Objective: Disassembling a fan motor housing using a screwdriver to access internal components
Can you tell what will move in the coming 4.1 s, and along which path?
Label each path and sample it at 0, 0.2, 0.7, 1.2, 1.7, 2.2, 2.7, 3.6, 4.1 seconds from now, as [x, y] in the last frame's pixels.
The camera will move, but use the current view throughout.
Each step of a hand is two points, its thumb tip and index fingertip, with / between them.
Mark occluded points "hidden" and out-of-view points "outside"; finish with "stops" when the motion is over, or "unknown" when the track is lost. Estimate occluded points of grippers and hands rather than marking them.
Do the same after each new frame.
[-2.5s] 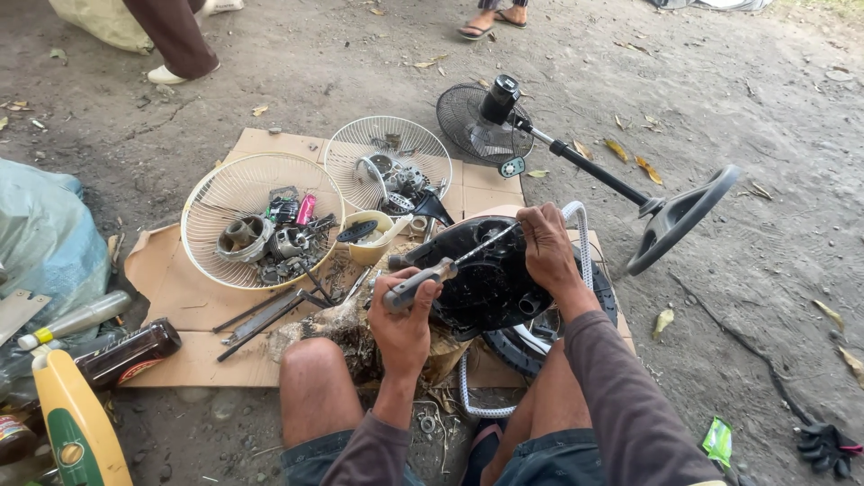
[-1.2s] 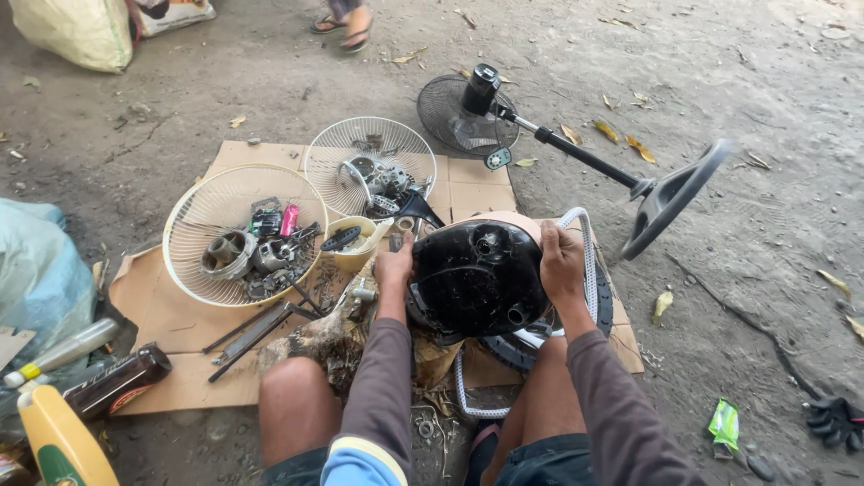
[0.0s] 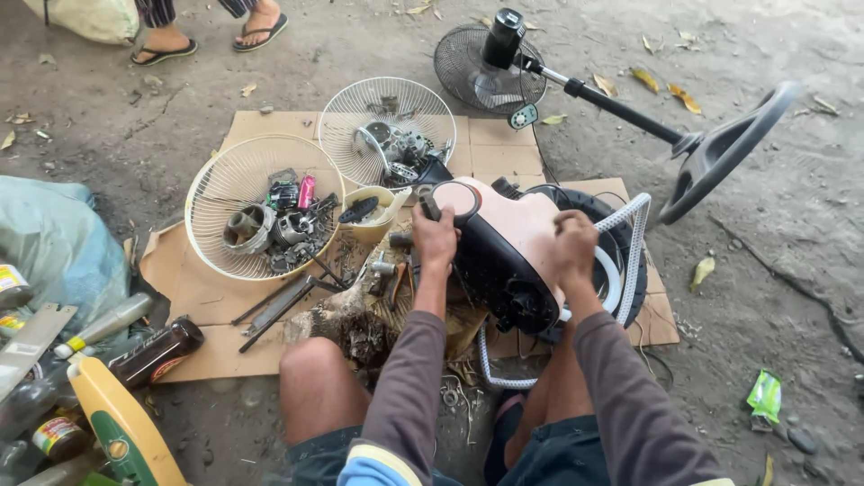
gray-handled screwdriver: [429, 205] [431, 202] [385, 228] [390, 253] [397, 249] [415, 260] [421, 260] stops
left hand: [449, 209]/[434, 204] [449, 205]/[431, 199] [404, 220]/[408, 217] [366, 252]/[361, 252] [372, 252]/[369, 251] [397, 290]/[401, 271] [402, 273]/[405, 269] [401, 286]/[412, 261] [398, 265]/[407, 267]
right hand: [565, 226]/[551, 221] [477, 232]/[514, 200] [470, 237]/[489, 196] [473, 231]/[496, 191] stops

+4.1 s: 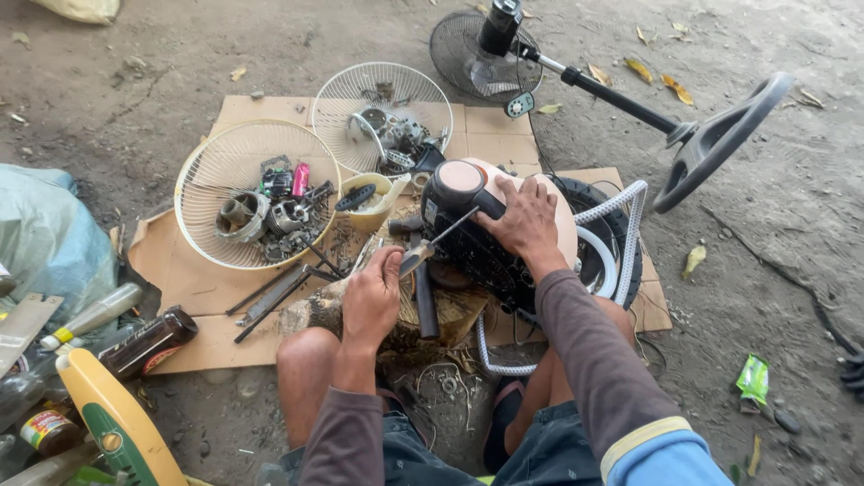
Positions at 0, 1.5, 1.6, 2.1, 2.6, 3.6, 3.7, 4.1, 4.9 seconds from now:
left hand: [400, 254]/[408, 256] [412, 281]/[415, 253] [412, 278]/[415, 250] [417, 283]/[416, 255] [402, 283]/[415, 252] [415, 278]/[421, 250] [418, 280]/[422, 250] [412, 282]/[417, 253] [409, 270]/[409, 252]

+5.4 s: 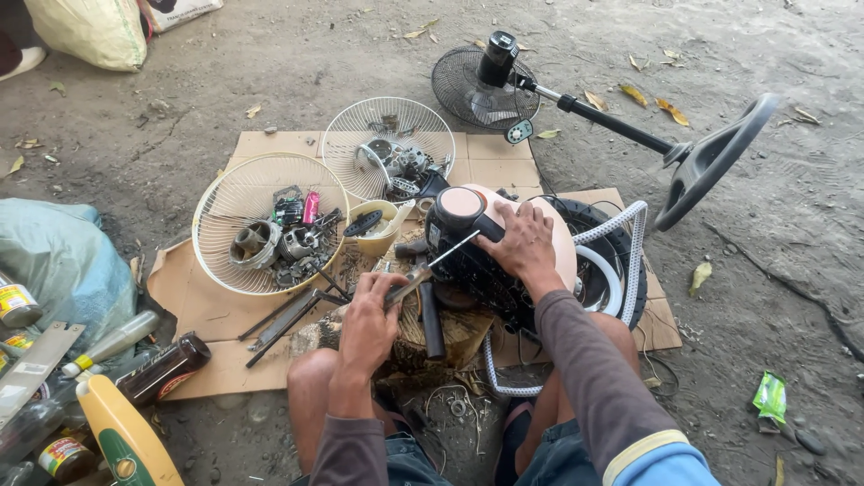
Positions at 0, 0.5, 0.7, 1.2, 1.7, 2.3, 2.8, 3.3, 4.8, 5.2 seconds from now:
left hand: [399, 304]/[408, 286] [409, 296]/[399, 281] [401, 282]/[399, 277] [406, 297]/[398, 273] [395, 277]/[406, 279] [419, 297]/[412, 281] [422, 297]/[415, 284] [415, 298]/[412, 276] [417, 283]/[417, 277] [427, 297]/[419, 278]
right hand: [476, 239]/[498, 205] [476, 238]/[498, 204] [475, 238]/[498, 205] [475, 238]/[497, 204] [474, 237]/[497, 205] [503, 248]/[495, 255] [451, 170]/[454, 150] [469, 256]/[493, 209] [481, 237]/[493, 198] [480, 237]/[494, 197]

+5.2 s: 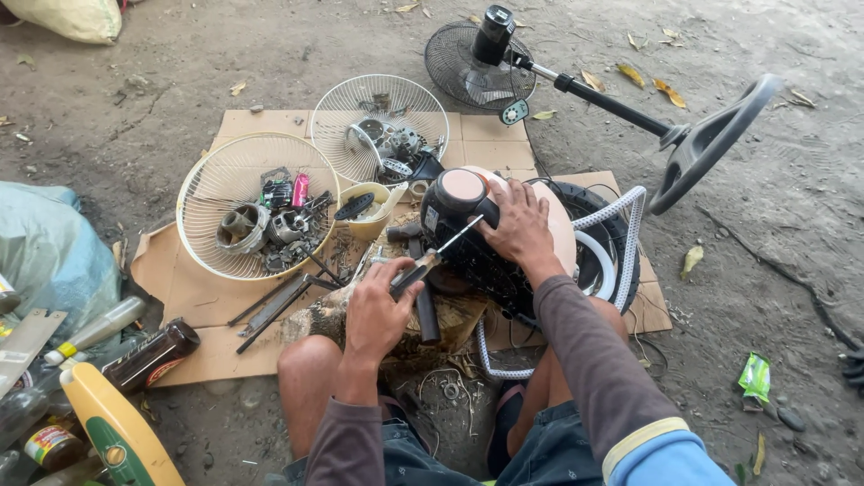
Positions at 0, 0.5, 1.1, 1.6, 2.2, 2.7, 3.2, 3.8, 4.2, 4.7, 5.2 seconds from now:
gray-handled screwdriver: [431, 258] [427, 253] [427, 254] [427, 254] [422, 252] [425, 252] [427, 249] [421, 252] [424, 245] [402, 256] [400, 266]
left hand: [422, 284]/[414, 265] [409, 280]/[413, 256] [411, 278]/[407, 255] [393, 267]/[401, 288] [395, 281]/[404, 266] [403, 286]/[410, 270] [402, 272]/[405, 264] [411, 273]/[406, 254] [434, 257]/[422, 245] [450, 235]/[444, 233] [465, 231]/[454, 234]

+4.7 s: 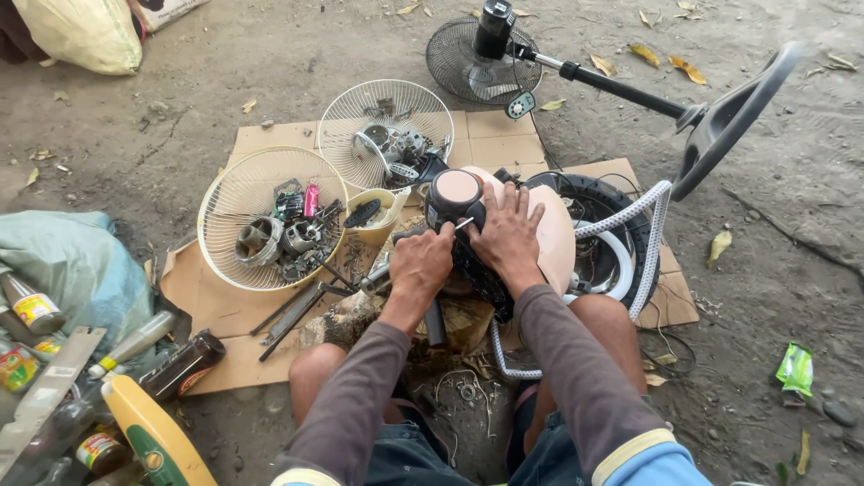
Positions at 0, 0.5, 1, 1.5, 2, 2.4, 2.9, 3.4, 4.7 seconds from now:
left hand: [449, 239]/[444, 237] [464, 234]/[454, 238] [467, 228]/[452, 223] [444, 246]/[435, 255] [406, 282]/[393, 265] [409, 284]/[396, 272] [402, 278]/[401, 275] [396, 285]/[386, 277] [400, 284]/[385, 272]

